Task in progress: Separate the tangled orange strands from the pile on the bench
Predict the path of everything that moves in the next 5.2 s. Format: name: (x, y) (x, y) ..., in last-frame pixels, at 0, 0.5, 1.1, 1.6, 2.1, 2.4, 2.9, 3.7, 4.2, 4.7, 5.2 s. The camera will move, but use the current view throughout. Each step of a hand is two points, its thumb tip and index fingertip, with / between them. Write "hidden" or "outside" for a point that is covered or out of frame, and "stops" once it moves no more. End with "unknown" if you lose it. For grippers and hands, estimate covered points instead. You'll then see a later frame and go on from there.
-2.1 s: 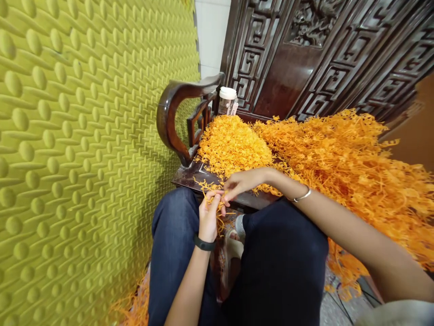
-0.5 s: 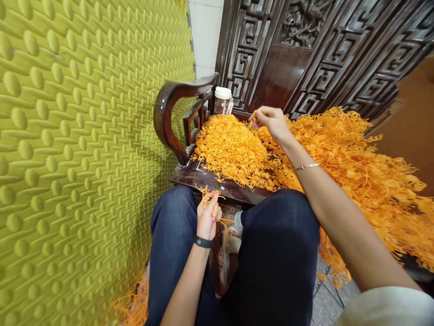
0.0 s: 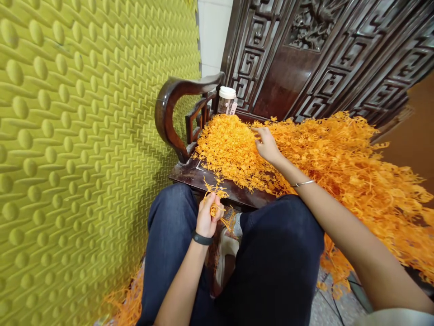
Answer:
orange plastic sprig: (216, 201) (213, 199) (221, 195) (223, 200) (218, 197) (217, 197) (209, 192) (222, 199) (216, 196) (218, 204) (218, 198)
left hand: (213, 193)/(217, 206) (212, 193)/(211, 211) (221, 190)/(219, 207) (220, 195)/(219, 212) (212, 196)/(211, 214) (211, 196)/(209, 214) (209, 195)/(209, 213) (225, 193)/(222, 210) (219, 189)/(216, 206) (216, 195)/(226, 206) (213, 190)/(216, 177)
right hand: (254, 139)/(248, 131) (220, 204)/(222, 198) (228, 176)/(233, 179) (258, 128)/(255, 129) (247, 140)/(253, 123) (232, 174)/(235, 181) (211, 188)/(215, 192) (227, 159)/(230, 164) (221, 150)/(219, 156) (255, 128)/(252, 129) (238, 139)/(235, 130)

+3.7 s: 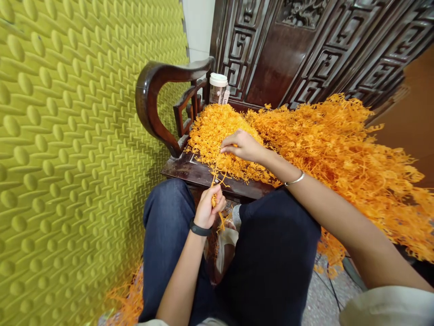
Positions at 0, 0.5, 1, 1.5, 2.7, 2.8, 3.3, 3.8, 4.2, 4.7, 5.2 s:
orange plastic sprig: (216, 192) (210, 190) (212, 197) (213, 191) (212, 193) (212, 193) (218, 195) (212, 189) (206, 186) (202, 185) (204, 189)
left hand: (219, 185)/(216, 203) (212, 182)/(210, 199) (210, 188)/(221, 199) (206, 183)/(210, 170) (209, 184)/(213, 177) (209, 184)/(214, 177) (217, 181)/(222, 197) (209, 176)/(213, 192) (204, 172)/(208, 189) (201, 177)/(204, 194) (198, 180)/(208, 178)
right hand: (219, 151)/(223, 155) (212, 141)/(212, 148) (248, 117)/(245, 118) (230, 128)/(227, 120) (214, 187)/(217, 183) (214, 186)/(217, 182) (219, 169)/(222, 167) (212, 159)/(214, 158) (207, 155)/(208, 155) (207, 148)/(209, 148) (235, 119)/(236, 117)

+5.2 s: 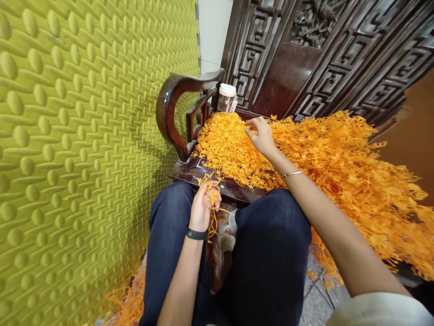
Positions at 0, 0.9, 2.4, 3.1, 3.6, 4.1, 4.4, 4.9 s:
orange plastic sprig: (212, 194) (205, 186) (204, 190) (207, 190) (204, 192) (208, 192) (209, 193) (212, 194)
left hand: (207, 184)/(216, 183) (213, 192)/(200, 169) (219, 191)/(213, 185) (220, 189)/(224, 196) (217, 192)/(219, 200) (208, 186)/(221, 185) (206, 184)/(221, 178) (205, 184)/(218, 182)
right hand: (244, 129)/(245, 126) (221, 193)/(216, 190) (218, 187)/(226, 182) (220, 181)/(224, 179) (244, 130)/(244, 131) (251, 137)/(255, 127) (231, 159)/(229, 157) (214, 193)/(214, 190)

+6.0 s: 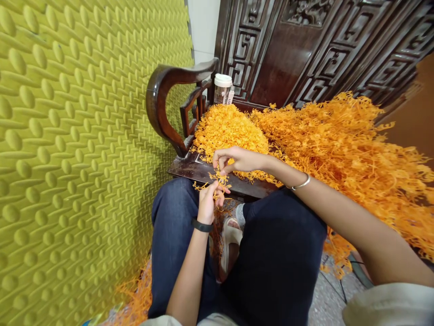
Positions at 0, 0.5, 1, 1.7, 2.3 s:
orange plastic sprig: (217, 187) (203, 196) (213, 186) (207, 185) (207, 184)
left hand: (217, 181)/(228, 192) (211, 184)/(219, 197) (214, 184)/(225, 173) (202, 180)/(213, 167) (199, 179)/(207, 164)
right hand: (221, 174)/(217, 170) (254, 122)/(252, 117) (254, 122)/(250, 119) (245, 131)/(246, 111) (236, 190)/(236, 189)

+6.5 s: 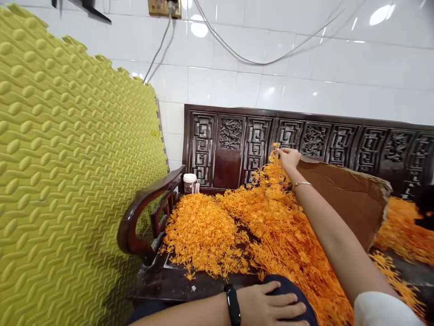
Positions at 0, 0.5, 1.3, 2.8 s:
long leafy orange plastic sprig: (273, 169) (274, 163) (300, 169) (332, 137)
left hand: outside/(301, 323) outside (273, 187)/(269, 173) unknown
right hand: (279, 147)/(279, 148) (280, 138)/(282, 139) (301, 145)/(307, 151) (371, 70)/(378, 69)

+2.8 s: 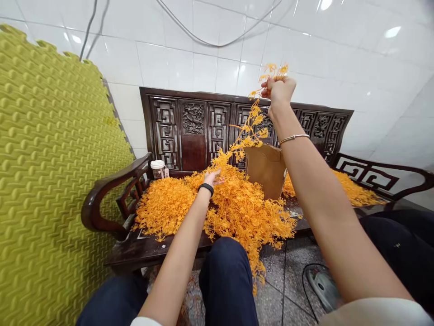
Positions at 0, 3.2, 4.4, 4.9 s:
long leafy orange plastic sprig: (252, 127) (197, 152) (128, 269) (121, 272)
right hand: (269, 78)/(270, 79) (195, 81)/(195, 84) (131, 234)/(123, 226) (151, 220)/(160, 227)

